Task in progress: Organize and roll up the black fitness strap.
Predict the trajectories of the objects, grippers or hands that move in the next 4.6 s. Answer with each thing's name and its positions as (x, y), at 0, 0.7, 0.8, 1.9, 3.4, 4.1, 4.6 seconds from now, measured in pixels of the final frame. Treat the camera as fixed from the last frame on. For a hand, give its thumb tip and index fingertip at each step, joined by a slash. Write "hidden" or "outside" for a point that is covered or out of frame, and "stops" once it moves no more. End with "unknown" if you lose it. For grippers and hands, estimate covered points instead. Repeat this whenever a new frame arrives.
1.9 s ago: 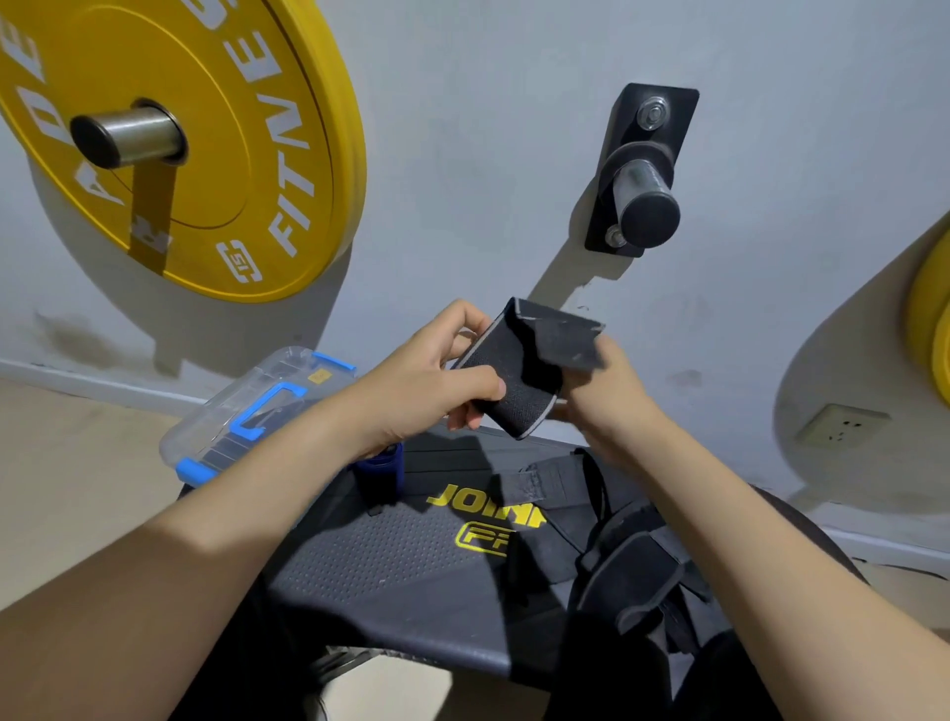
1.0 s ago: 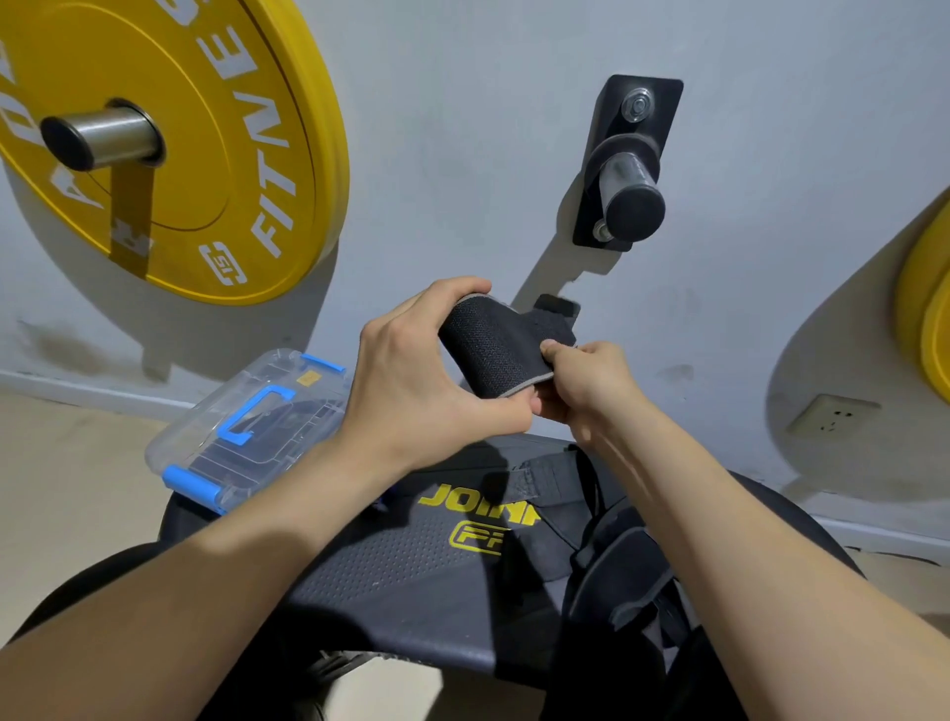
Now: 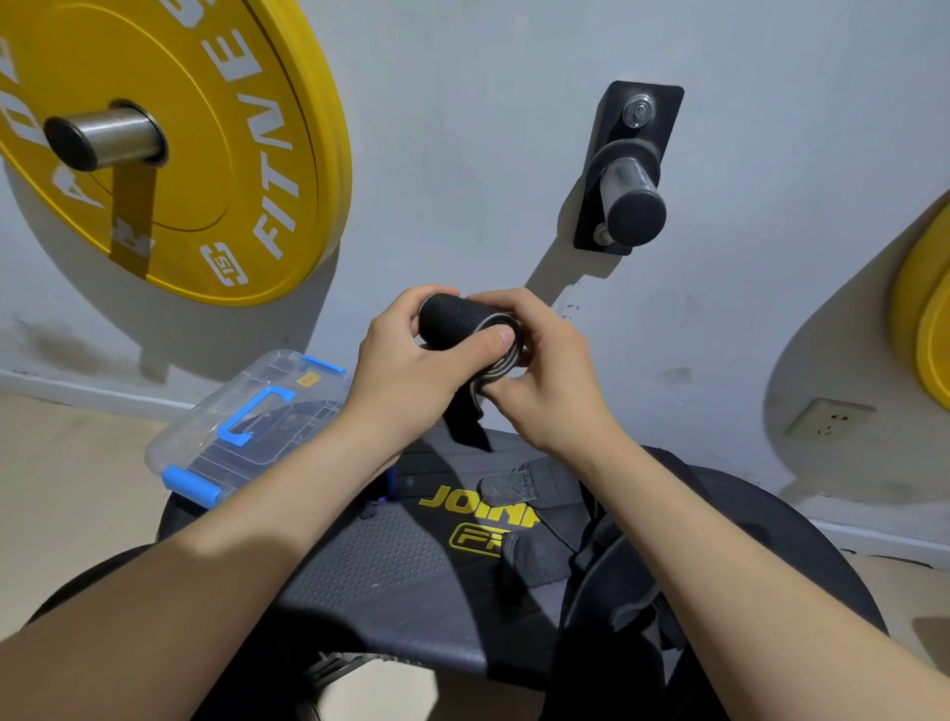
black wrist wrap with grey edging: (469, 330) (473, 343) (473, 341) (489, 378) (494, 356) (471, 400) (425, 394)
left hand: (503, 333)/(464, 301) (450, 302)/(464, 328) (455, 313)/(476, 327) (502, 358)/(507, 373) (493, 364)/(479, 337) (443, 351)/(462, 342) (405, 395)/(405, 378)
right hand: (482, 370)/(474, 310) (486, 361)/(481, 309) (490, 348)/(485, 312) (510, 332)/(477, 349) (471, 393)/(479, 353) (449, 359)/(424, 399) (413, 383)/(404, 384)

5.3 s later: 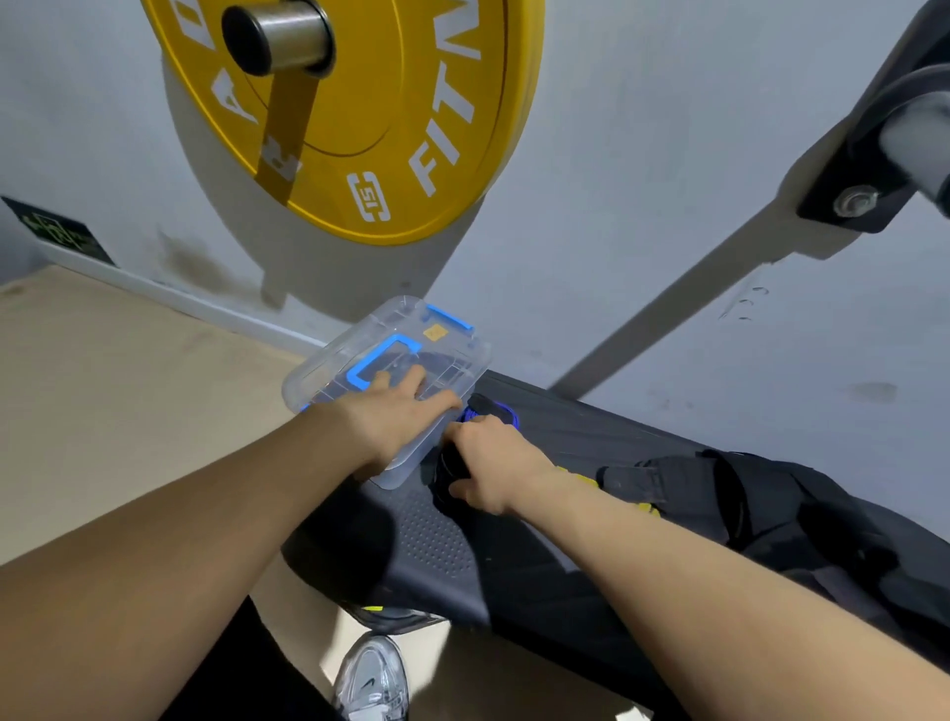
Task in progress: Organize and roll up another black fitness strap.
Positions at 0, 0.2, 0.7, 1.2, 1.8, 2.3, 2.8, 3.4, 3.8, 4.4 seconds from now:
black fitness strap with rounded velcro tab: hidden hidden hidden hidden (717, 527) (701, 573) (722, 447) (789, 564) (720, 608) (626, 587)
tangled bunch of black straps: (787, 520) (787, 520) (787, 520) (787, 520) (887, 668) (883, 672) (862, 648) (862, 648) (886, 672) (833, 633)
left hand: (360, 465)/(451, 404) (369, 470)/(434, 400) (397, 478)/(446, 394) (554, 473)/(550, 458) (829, 710)/(772, 573) (796, 543)/(788, 554) (688, 464)/(695, 472) (872, 545)/(816, 527) (782, 578)/(782, 570) (744, 554)/(727, 552)
right hand: (458, 489)/(459, 452) (441, 484)/(455, 442) (446, 488)/(509, 407) (642, 464)/(631, 458) (926, 571)/(901, 581) (875, 588)/(813, 501) (828, 459)/(822, 474) (837, 474)/(816, 483) (940, 554)/(912, 544) outside/(893, 596)

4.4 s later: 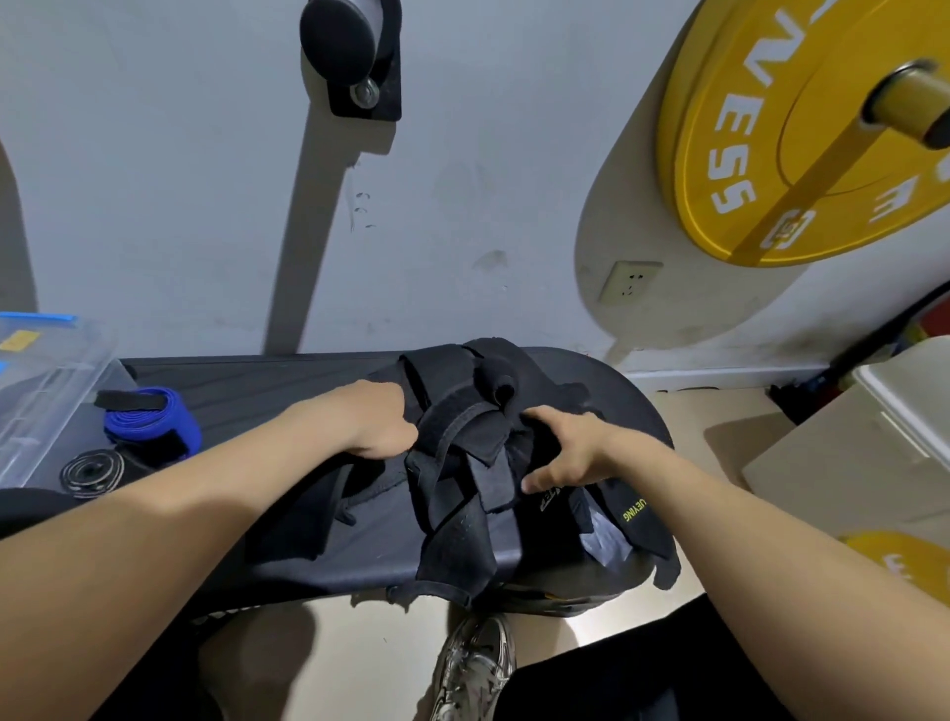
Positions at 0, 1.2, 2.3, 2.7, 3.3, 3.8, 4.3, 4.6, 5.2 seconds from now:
black fitness strap with rounded velcro tab: (312, 502) (294, 497) (349, 507) (362, 504) (345, 496) (329, 475) (322, 489) (348, 488) (376, 504)
tangled bunch of black straps: (497, 453) (473, 427) (496, 422) (500, 423) (490, 433) (487, 427) (489, 430) (494, 430) (516, 417)
left hand: (398, 426)/(386, 431) (334, 434)/(380, 422) (439, 447)/(448, 392) (451, 439)/(461, 418) (414, 435)/(432, 435) (373, 409)/(403, 373) (389, 450)/(398, 436) (431, 430)/(440, 431) (483, 469)/(505, 414)
right hand: (527, 492)/(528, 407) (494, 397)/(497, 420) (572, 307)/(545, 307) (592, 332)/(583, 304) (514, 443)/(511, 433) (566, 426)/(562, 419) (505, 434)/(548, 418) (535, 429)/(535, 409) (550, 379)/(539, 368)

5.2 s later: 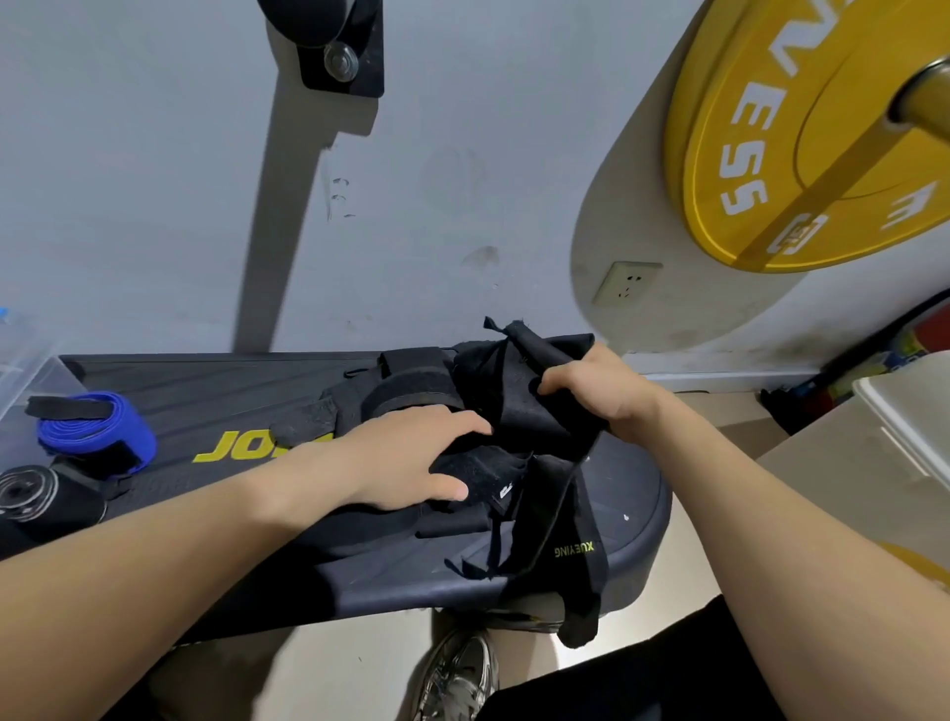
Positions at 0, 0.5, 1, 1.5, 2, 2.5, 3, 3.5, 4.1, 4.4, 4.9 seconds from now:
black fitness strap with rounded velcro tab: (349, 528) (341, 521) (286, 495) (316, 515) (310, 517) (303, 511) (275, 523) (275, 526) (276, 524) (272, 528) (257, 533)
black fitness strap with thumb hole: hidden hidden hidden hidden hidden hidden hidden hidden (497, 397) (494, 364) (535, 282)
tangled bunch of black straps: (505, 431) (505, 432) (494, 438) (489, 450) (483, 450) (487, 448) (487, 442) (477, 444) (465, 435) (466, 440) (474, 495)
left hand: (468, 489)/(494, 428) (431, 472)/(431, 464) (384, 469)/(333, 449) (357, 442)/(447, 420) (349, 453)/(381, 455) (368, 481)/(362, 461) (351, 431)/(407, 400) (341, 426)/(384, 407) (339, 419)/(375, 405) (338, 423)/(364, 409) (310, 436)/(334, 418)
right hand: (543, 391)/(532, 378) (557, 381)/(536, 355) (593, 393)/(577, 368) (515, 438)/(494, 408) (505, 500)/(512, 486) (484, 492)/(493, 493) (504, 458)/(489, 469) (483, 490)/(497, 456) (520, 391)/(489, 392) (547, 309)/(516, 294) (588, 218)/(569, 233)

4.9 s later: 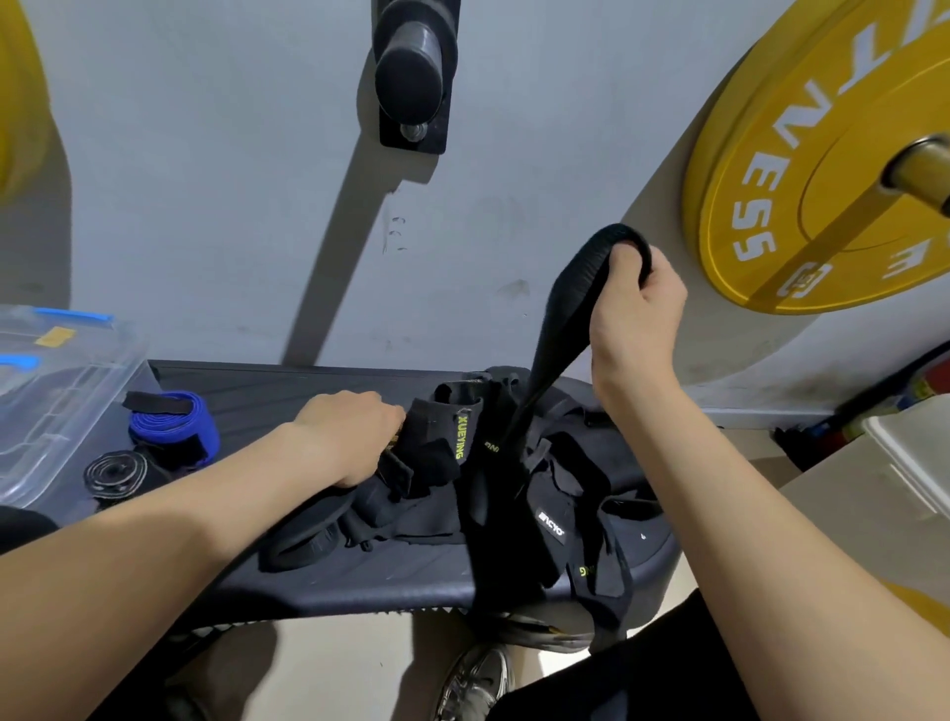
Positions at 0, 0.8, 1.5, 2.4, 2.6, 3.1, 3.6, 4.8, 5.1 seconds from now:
black fitness strap with rounded velcro tab: (312, 523) (395, 494) (381, 545) (341, 378) (246, 324) (195, 274) (172, 351) (109, 389) (110, 386)
black fitness strap with thumb hole: (572, 312) (453, 250) (545, 291) (438, 311) (360, 306) (313, 281) (365, 330) (423, 394) (406, 386)
left hand: (362, 439)/(382, 425) (470, 381)/(463, 380) (448, 486)/(457, 481) (342, 353)/(354, 315) (283, 268)/(306, 278) (236, 180)/(251, 209) (202, 219)/(197, 274) (273, 311)/(281, 325) (268, 323)/(287, 295)
right hand: (618, 261)/(603, 273) (503, 222)/(461, 226) (653, 208)/(630, 214) (447, 251)/(419, 232) (368, 209)/(344, 211) (310, 159)/(305, 186) (357, 299)/(370, 314) (336, 364)/(339, 369) (313, 355)/(298, 357)

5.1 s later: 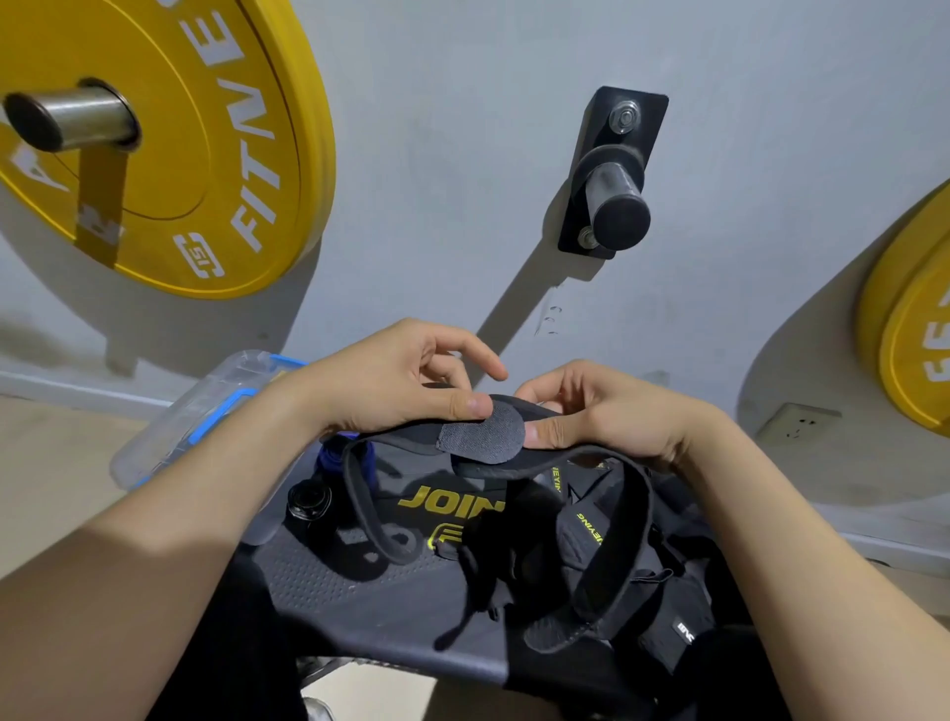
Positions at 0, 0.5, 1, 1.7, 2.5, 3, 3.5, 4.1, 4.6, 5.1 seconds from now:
black fitness strap with rounded velcro tab: (383, 442) (375, 455) (372, 457) (413, 455) (397, 503) (306, 550) stops
black fitness strap with thumb hole: (601, 476) (524, 469) (582, 480) (456, 417) (463, 362) (450, 401) (454, 396) (385, 400) (442, 384) (427, 388)
left hand: (490, 404)/(499, 380) (481, 402)/(479, 418) (471, 441)/(474, 442) (394, 379)/(455, 352) (428, 423)/(387, 456) (435, 311)/(443, 299) (433, 319)/(438, 312) (408, 300)/(428, 284) (463, 311)/(467, 280) (445, 298)/(465, 279)
right hand: (518, 435)/(512, 436) (491, 434)/(496, 449) (490, 435)/(520, 452) (462, 391)/(475, 400) (500, 327)/(508, 294) (456, 340)/(464, 311) (455, 319)/(445, 314) (446, 306)/(438, 288) (486, 317)/(478, 302) (475, 300)/(469, 280)

